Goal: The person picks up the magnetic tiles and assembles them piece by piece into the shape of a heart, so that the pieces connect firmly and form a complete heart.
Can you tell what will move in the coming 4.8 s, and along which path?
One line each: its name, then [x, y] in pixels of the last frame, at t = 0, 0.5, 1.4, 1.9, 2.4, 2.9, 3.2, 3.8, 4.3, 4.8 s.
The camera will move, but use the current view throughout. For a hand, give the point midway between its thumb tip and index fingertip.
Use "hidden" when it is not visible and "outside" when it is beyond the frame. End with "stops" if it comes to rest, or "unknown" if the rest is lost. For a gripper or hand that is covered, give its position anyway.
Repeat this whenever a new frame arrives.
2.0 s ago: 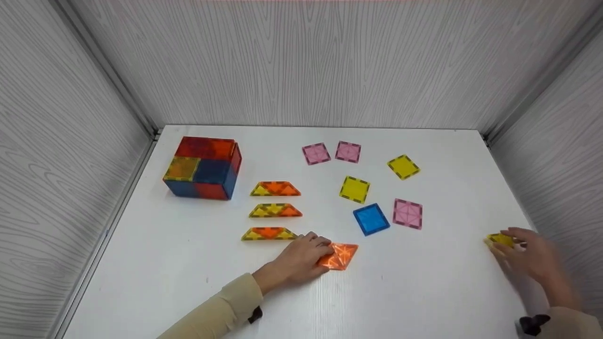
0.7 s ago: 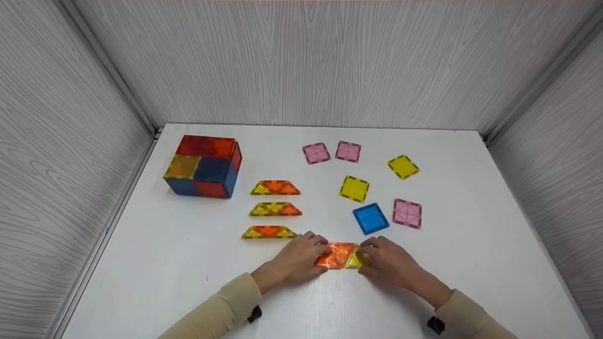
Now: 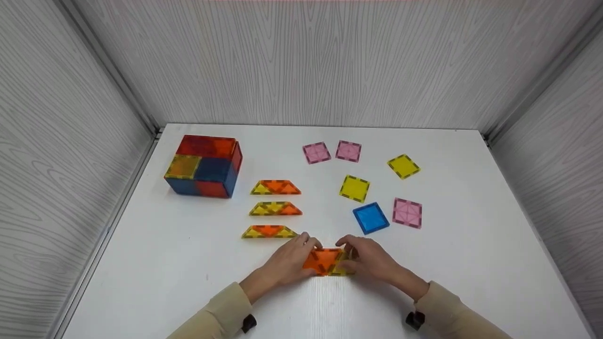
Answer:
joined orange triangle tiles: [320, 262] [295, 263] [290, 263] [303, 260] [304, 262] [298, 262] stops
yellow triangle tile: [340, 265] [312, 265] [311, 266] [324, 262] stops
yellow-orange-yellow tile trapezoid: [269, 232] [269, 232] [269, 232] [269, 232] [269, 232] [271, 232] [283, 232] [306, 232] stops
blue square tile: [371, 218] [371, 218] [368, 229] [346, 243] [336, 246] [336, 246] stops
pink square tile: [407, 213] [407, 213] [407, 213] [407, 213] [407, 213] [407, 213] [407, 213] [407, 213] [407, 213] [391, 214]
left hand: [317, 254] [287, 257] [278, 258] [293, 255] [300, 254] [259, 225] [273, 228] [297, 227] stops
right hand: [332, 253] [307, 262] [358, 225] [339, 237] [327, 242] [327, 242] [325, 242] [322, 240] [378, 211] [384, 213]

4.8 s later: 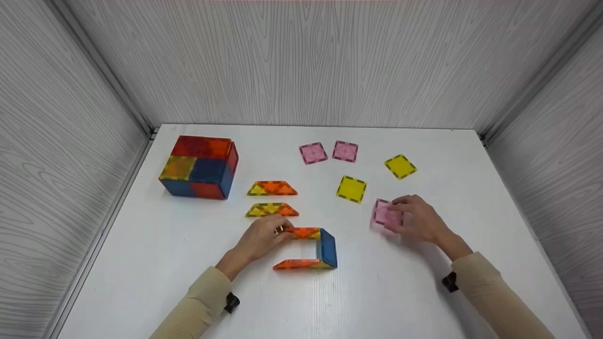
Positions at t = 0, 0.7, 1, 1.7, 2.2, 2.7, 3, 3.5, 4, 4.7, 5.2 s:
joined orange triangle tiles: [294, 264] [294, 264] [294, 264] [294, 264] [301, 267] [301, 267] [301, 267] [301, 267] [300, 267] [301, 274] hidden
yellow-orange-yellow tile trapezoid: [303, 234] [301, 233] [301, 234] [301, 234] [310, 235] [312, 235] [312, 235] [312, 235] [310, 236] [308, 238] [283, 243]
blue square tile: [329, 249] [329, 249] [329, 249] [329, 249] [337, 252] [337, 253] [337, 253] [337, 253] [336, 252] [334, 256] [310, 260]
pink square tile: [388, 215] [306, 243] [305, 245] [303, 245] [312, 247] [313, 249] [313, 249] [313, 249] [312, 247] [309, 256] [282, 267]
yellow square tile: [351, 189] [351, 189] [351, 189] [351, 189] [348, 200] [335, 212] [327, 220] [293, 229] [286, 249] [283, 253] [258, 259]
left hand: [289, 228] [289, 227] [287, 228] [280, 232] [288, 232] [306, 218] [322, 218] [291, 227] [284, 246] [282, 248] [262, 237]
right hand: [381, 214] [302, 245] [302, 245] [350, 188] [349, 200] [337, 214] [331, 221] [325, 230] [321, 247] [324, 236] [298, 246]

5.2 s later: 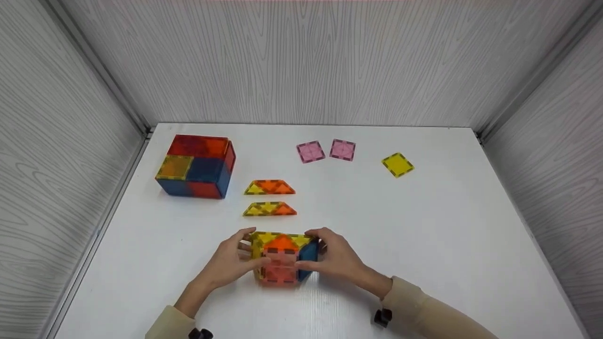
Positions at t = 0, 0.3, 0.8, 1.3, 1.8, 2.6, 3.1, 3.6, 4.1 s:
yellow-orange-yellow tile trapezoid: [281, 242] [256, 245] [214, 238] [191, 217] [186, 197] stops
blue square tile: [308, 259] [282, 258] [242, 245] [216, 226] [209, 208] [209, 202] stops
pink square tile: [280, 266] [255, 270] [219, 261] [194, 237] [187, 218] [188, 214] [182, 213] stops
yellow square tile: [256, 258] [231, 252] hidden hidden hidden hidden hidden hidden hidden
left hand: [259, 237] [234, 239] [194, 233] [169, 214] [164, 196] [183, 186] [244, 197] [259, 201] [259, 203]
right hand: [296, 245] [270, 244] [231, 242] [209, 227] [205, 211] [241, 196] [344, 165] [389, 160] [388, 159]

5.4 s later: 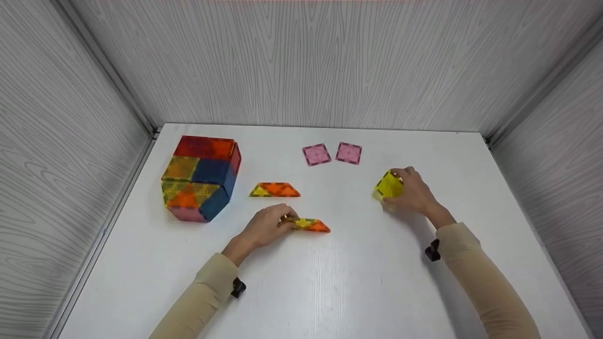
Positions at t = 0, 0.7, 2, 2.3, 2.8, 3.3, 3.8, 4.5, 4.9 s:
yellow square tile: [388, 186] [355, 215] [343, 216] [344, 216] [344, 215] [347, 215] [355, 217] stops
yellow-yellow-orange tile trapezoid: [305, 225] [319, 228] [321, 230] [321, 230] [321, 230] [325, 230] [332, 231] stops
yellow-orange-orange tile trapezoid: [275, 189] [275, 189] [275, 189] [275, 189] [292, 193] [322, 199] [331, 204] stops
pink square tile: [317, 154] [317, 154] [317, 154] [317, 154] [317, 154] [317, 154] [317, 154] [316, 155] [304, 166]
left hand: [293, 218] [308, 223] [286, 192] [264, 178] [279, 185] [310, 192] [318, 186] [312, 167] [302, 181]
right hand: [383, 180] [350, 208] [337, 212] [337, 212] [337, 212] [341, 211] [348, 213] stops

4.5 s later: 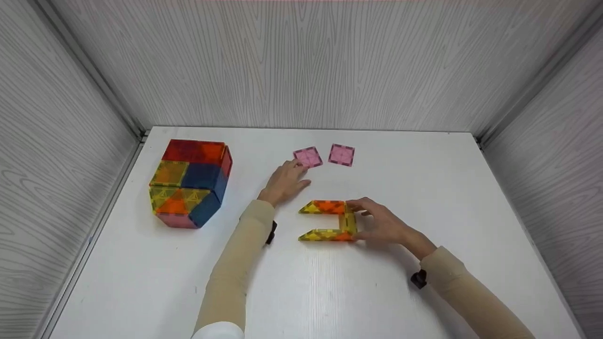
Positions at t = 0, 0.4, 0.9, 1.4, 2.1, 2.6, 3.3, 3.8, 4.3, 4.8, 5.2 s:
pink square tile: [308, 157] [296, 169] [298, 172] [295, 178] [285, 205] [300, 220] stops
pink square tile: [341, 155] [341, 155] [341, 155] [341, 155] [341, 155] [341, 155] [341, 155] [341, 154] [353, 170] [364, 184] [363, 185]
left hand: [305, 170] [295, 184] [299, 169] [292, 175] [289, 202] [301, 214] stops
right hand: [344, 216] [344, 217] [344, 216] [343, 215] [343, 216] [339, 216] [345, 185] [339, 169] [350, 185] [362, 198] [357, 184]

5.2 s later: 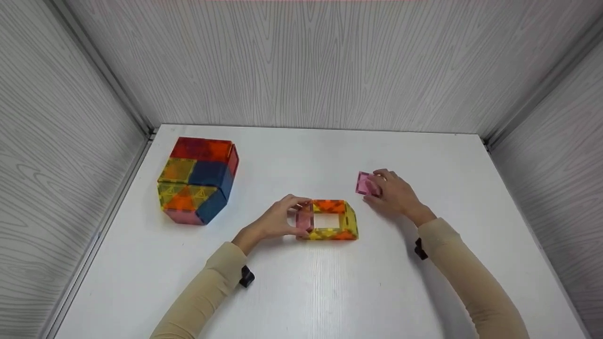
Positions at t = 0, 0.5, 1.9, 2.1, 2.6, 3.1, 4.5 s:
yellow-yellow-orange tile trapezoid: [327, 234] [327, 234] [327, 234] [327, 234] [329, 237] [328, 246] hidden
pink square tile: [368, 185] [370, 191] [327, 213] [329, 213] [329, 218] [328, 226] [315, 234]
right hand: [363, 183] [365, 191] [324, 213] [329, 206] [337, 200] [337, 207] [340, 206]

